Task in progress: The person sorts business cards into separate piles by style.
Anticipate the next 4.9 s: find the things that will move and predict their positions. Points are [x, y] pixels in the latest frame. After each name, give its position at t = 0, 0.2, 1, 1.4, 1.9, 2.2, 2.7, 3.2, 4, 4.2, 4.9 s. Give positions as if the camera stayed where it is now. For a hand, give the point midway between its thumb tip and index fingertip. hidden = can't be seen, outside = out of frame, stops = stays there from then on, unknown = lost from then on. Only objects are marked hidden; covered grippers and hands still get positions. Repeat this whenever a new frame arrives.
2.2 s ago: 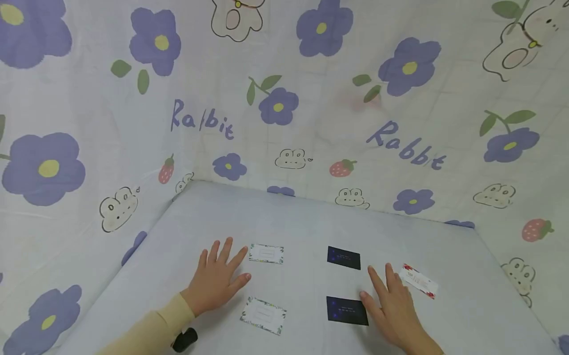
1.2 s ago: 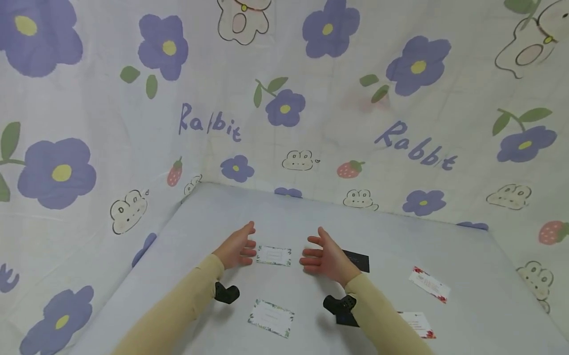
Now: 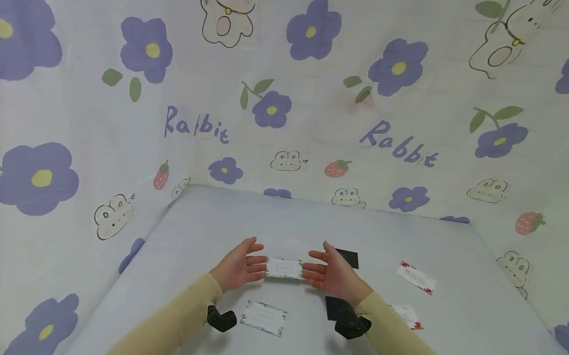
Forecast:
white business card with green floral border: [284, 268] [291, 279] [299, 282] stops
left hand: [267, 237] [273, 246] [281, 250] [280, 251] [267, 248] [245, 248] [228, 258] [229, 259] [238, 274] [241, 276] [243, 279]
right hand: [318, 242] [325, 251] [330, 255] [331, 256] [346, 256] [369, 266] [384, 280] [384, 280] [323, 292] [312, 290] [305, 289]

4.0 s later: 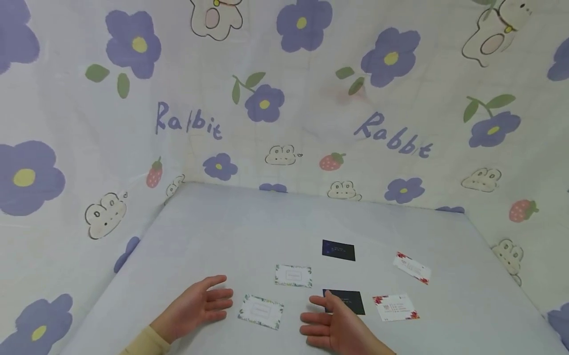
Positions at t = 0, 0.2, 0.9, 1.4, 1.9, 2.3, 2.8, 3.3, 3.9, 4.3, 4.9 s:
white business card with green floral border: [260, 312] [260, 312] [260, 312] [261, 311] [271, 305] [287, 286] [295, 271] stops
left hand: [234, 269] [237, 271] [240, 275] [241, 274] [250, 269] [268, 253] [278, 244] stops
right hand: [319, 285] [308, 283] [301, 282] [301, 283] [311, 277] [321, 262] [327, 249] [326, 252] [326, 252] [326, 252] [331, 251]

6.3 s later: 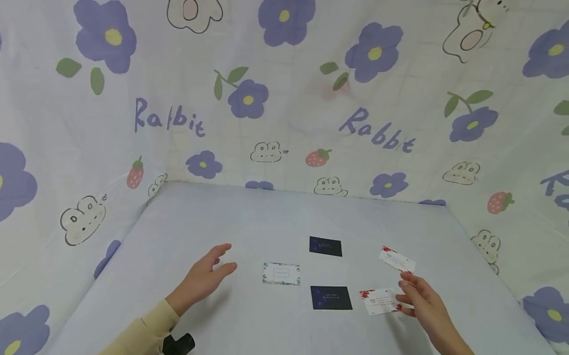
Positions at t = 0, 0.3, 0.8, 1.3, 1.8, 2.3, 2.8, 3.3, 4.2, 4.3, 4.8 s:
dark navy business card: [331, 298] [331, 298] [331, 298] [331, 298] [331, 298] [331, 298] [330, 298] [332, 298] [325, 280] stops
left hand: [243, 248] [244, 249] [249, 248] [279, 259] [304, 271] [309, 272] [310, 272] [311, 271] [306, 252] stops
right hand: [394, 265] [392, 266] [394, 268] [375, 266] [358, 267] [357, 268] [357, 268] [358, 269] [350, 254] stops

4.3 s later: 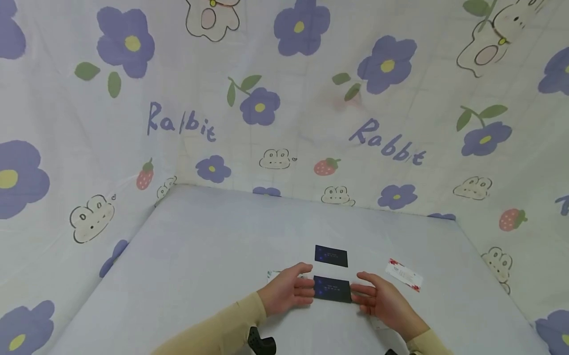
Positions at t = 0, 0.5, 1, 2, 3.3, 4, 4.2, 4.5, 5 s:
left hand: [313, 260] [314, 256] [313, 259] [269, 249] [263, 244] [305, 229] [309, 227] [312, 228] [316, 230]
right hand: [357, 265] [356, 262] [355, 263] [389, 274] [394, 273] [365, 246] [361, 244] [362, 243] [356, 240]

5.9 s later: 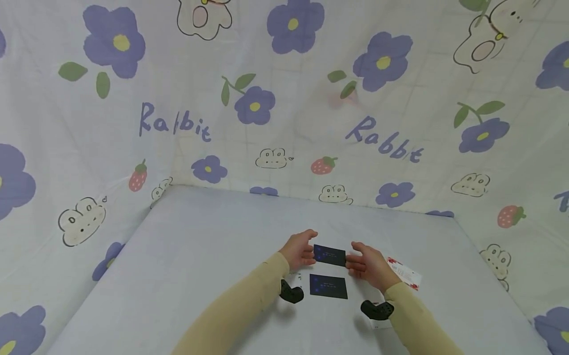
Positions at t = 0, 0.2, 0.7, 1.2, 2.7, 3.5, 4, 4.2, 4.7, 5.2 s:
dark navy business card: [330, 255] [330, 256] [335, 260] [335, 278] [331, 291] stops
left hand: [316, 230] [316, 230] [318, 233] [314, 248] [310, 258] [300, 252] [275, 247] [269, 246] [272, 247] [329, 270]
right hand: [351, 239] [352, 239] [358, 243] [359, 256] [352, 264] [366, 262] [398, 270] [404, 271] [406, 272] [419, 277]

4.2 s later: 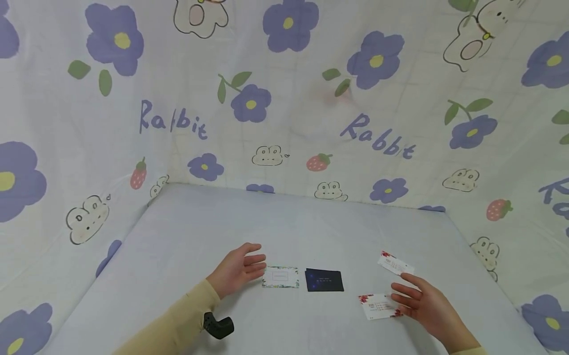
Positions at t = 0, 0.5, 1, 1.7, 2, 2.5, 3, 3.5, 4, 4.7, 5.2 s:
white business card with red flowers: [380, 306] [380, 306] [380, 306] [380, 306] [379, 305] [380, 303] [378, 298] [372, 282] [364, 279] stops
left hand: [266, 241] [270, 242] [325, 264] [358, 280] [359, 279] [357, 275] [353, 270] [350, 254] [345, 252] [348, 256] [348, 257]
right hand: [397, 263] [399, 265] [412, 269] [399, 274] [399, 274] [401, 275] [399, 272] [391, 259] [381, 256] stops

